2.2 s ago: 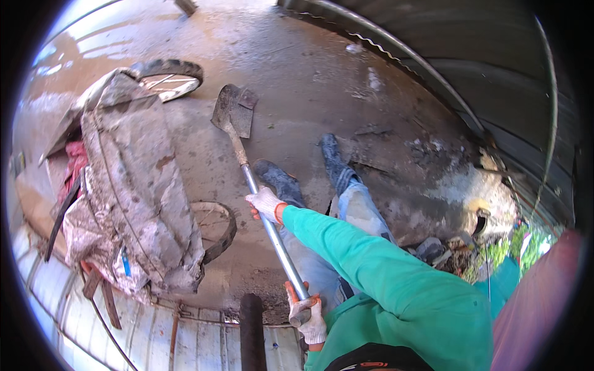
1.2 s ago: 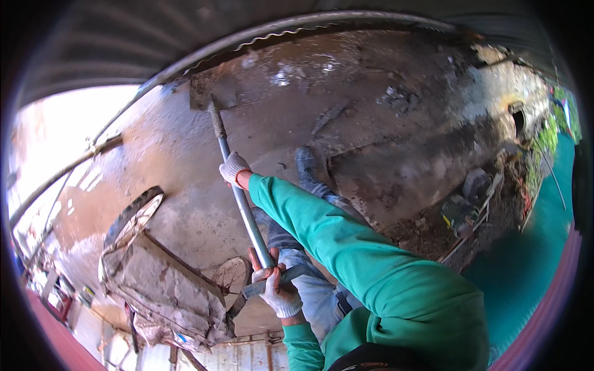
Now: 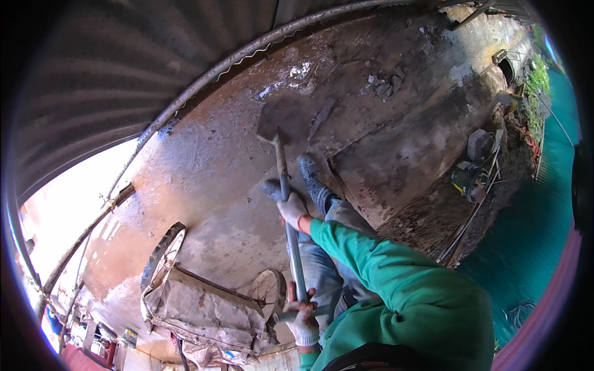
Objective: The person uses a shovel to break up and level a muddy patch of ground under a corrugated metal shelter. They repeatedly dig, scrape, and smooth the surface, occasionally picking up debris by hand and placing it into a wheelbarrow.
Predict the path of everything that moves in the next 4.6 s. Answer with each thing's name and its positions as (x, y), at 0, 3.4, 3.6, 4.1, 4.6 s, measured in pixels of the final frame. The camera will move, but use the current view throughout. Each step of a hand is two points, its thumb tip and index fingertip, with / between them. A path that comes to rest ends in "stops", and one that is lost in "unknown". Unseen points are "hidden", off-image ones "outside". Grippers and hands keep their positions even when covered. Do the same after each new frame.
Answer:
metal shovel with T-handle: (285, 190) (274, 183) (279, 180) (289, 275) (287, 287)
long muddy piece of wood: (321, 118) (298, 80) (320, 77) (194, 205) (175, 366)
left hand: (308, 305)/(301, 306) (264, 356)/(233, 360) (277, 347)/(254, 338) (318, 304)/(310, 299) (325, 297)/(315, 293)
right hand: (279, 201)/(282, 202) (316, 73)/(311, 71) (335, 77)/(322, 68) (230, 212)/(199, 203) (170, 363)/(157, 361)

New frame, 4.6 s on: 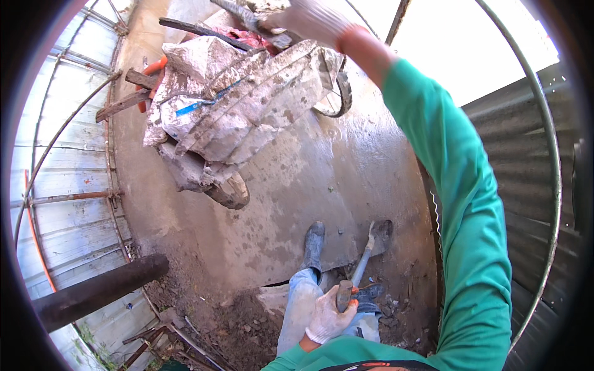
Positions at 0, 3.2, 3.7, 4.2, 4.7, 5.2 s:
metal shovel with T-handle: (362, 264) hidden (402, 253) (425, 287) (375, 290) (381, 270)
small muddy scraps of debris: hidden (403, 309) (394, 306) (410, 292) (400, 138) hidden
right hand: (283, 23)/(287, 1) (401, 309)/(401, 312) (394, 308)/(394, 308) (415, 287)/(416, 287) (412, 130)/(401, 118) (382, 186)/(380, 183)

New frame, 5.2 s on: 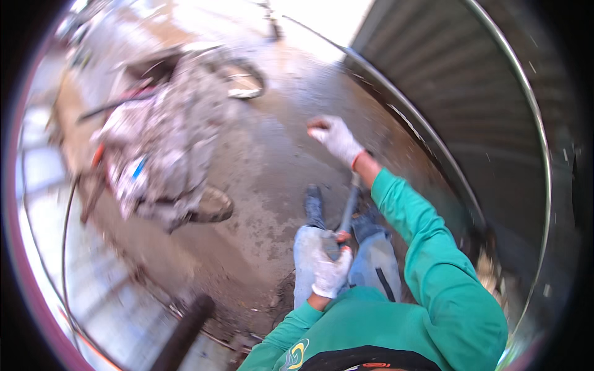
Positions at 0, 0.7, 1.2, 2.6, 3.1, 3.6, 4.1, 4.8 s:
metal shovel with T-handle: (351, 204) (400, 183) (418, 167) (351, 181) (403, 233) (427, 232) (349, 163) (344, 200)
left hand: (344, 250)/(338, 238) (401, 222)/(411, 218) (445, 172)/(449, 171) (334, 147)/(329, 145) (401, 237)/(402, 233) (370, 233)/(370, 232) (309, 119)/(305, 110) (310, 178)/(307, 176)
right hand: (311, 131)/(310, 129) (379, 160)/(375, 162) (399, 141)/(396, 144) (347, 169)/(345, 171) (399, 222)/(397, 225) (428, 224)/(425, 223) (349, 150)/(347, 153) (338, 188)/(337, 190)

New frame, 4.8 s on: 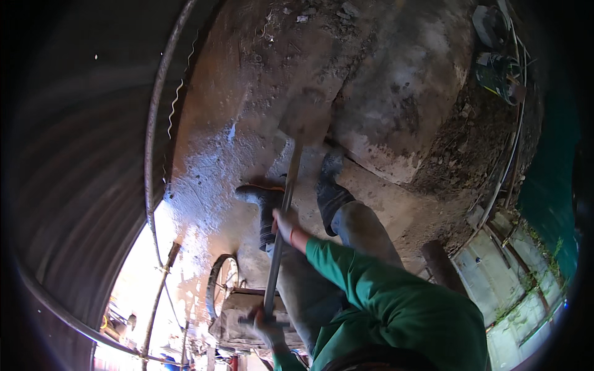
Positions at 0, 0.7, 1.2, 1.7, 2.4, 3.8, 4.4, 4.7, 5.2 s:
metal shovel with T-handle: (285, 209) (364, 114) (274, 240) (237, 190) (214, 125) (209, 90) (187, 236) (188, 190) (198, 167)
left hand: (259, 309)/(260, 304) (333, 192)/(352, 186) (259, 304)/(260, 301) (224, 293)/(226, 289) (220, 239)/(216, 233) (182, 213)/(181, 205) (187, 327)/(185, 322) (176, 283)/(175, 278) (170, 284)/(166, 278)
right hand: (275, 210)/(276, 215) (354, 77)/(356, 82) (270, 216)/(272, 223) (233, 191)/(235, 197) (209, 99)/(216, 107) (207, 84)/(211, 92) (183, 244)/(187, 245) (187, 187)/(189, 189) (195, 175)/(195, 182)

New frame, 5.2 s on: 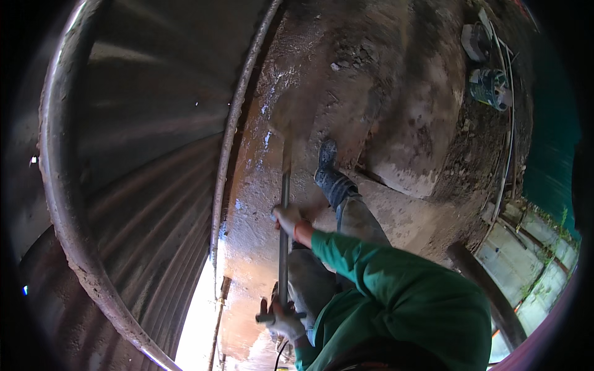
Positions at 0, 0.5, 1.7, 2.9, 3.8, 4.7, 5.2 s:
metal shovel with T-handle: (285, 204) (291, 242) (377, 61) (356, 211) (407, 117) (390, 115) (367, 175)
left hand: (275, 302)/(264, 300) (270, 329)/(255, 326) unknown
right hand: (275, 211)/(276, 217) (283, 247)/(284, 248) (372, 93)/(372, 104) (360, 303)/(352, 303) (437, 192)/(435, 194) (372, 221)/(373, 222) (395, 265)/(388, 269)

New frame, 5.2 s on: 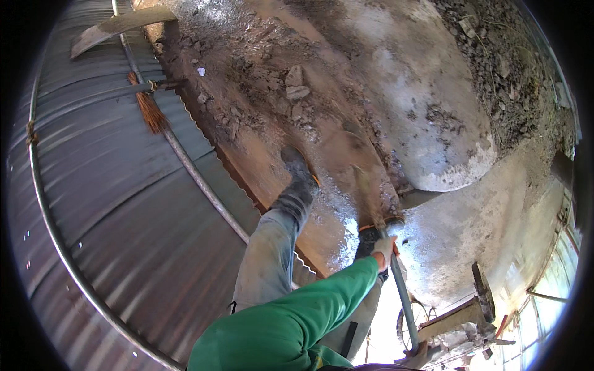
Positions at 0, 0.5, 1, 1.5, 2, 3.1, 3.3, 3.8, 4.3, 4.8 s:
metal shovel with T-handle: (390, 252) (308, 157) (302, 180) (375, 274) (440, 266) (400, 267) (399, 254) (342, 142) (258, 108) (335, 206)
left hand: (394, 232)/(393, 241) (315, 144)/(311, 150) (302, 156)/(299, 164) (384, 243)/(379, 250) (450, 260)/(445, 264) (412, 242)/(408, 248) (406, 235)/(404, 241) (350, 130)/(349, 135) (266, 94)/(262, 99) (334, 175)/(329, 182)
right hand: (430, 336)/(424, 339) (372, 244)/(375, 254) (376, 263)/(375, 269) (393, 352)/(391, 349) (393, 367)/(386, 366) (407, 368)/(396, 368) (423, 356)/(410, 362) (426, 257)/(419, 266) (314, 197)/(315, 205) (379, 320)/(374, 325)

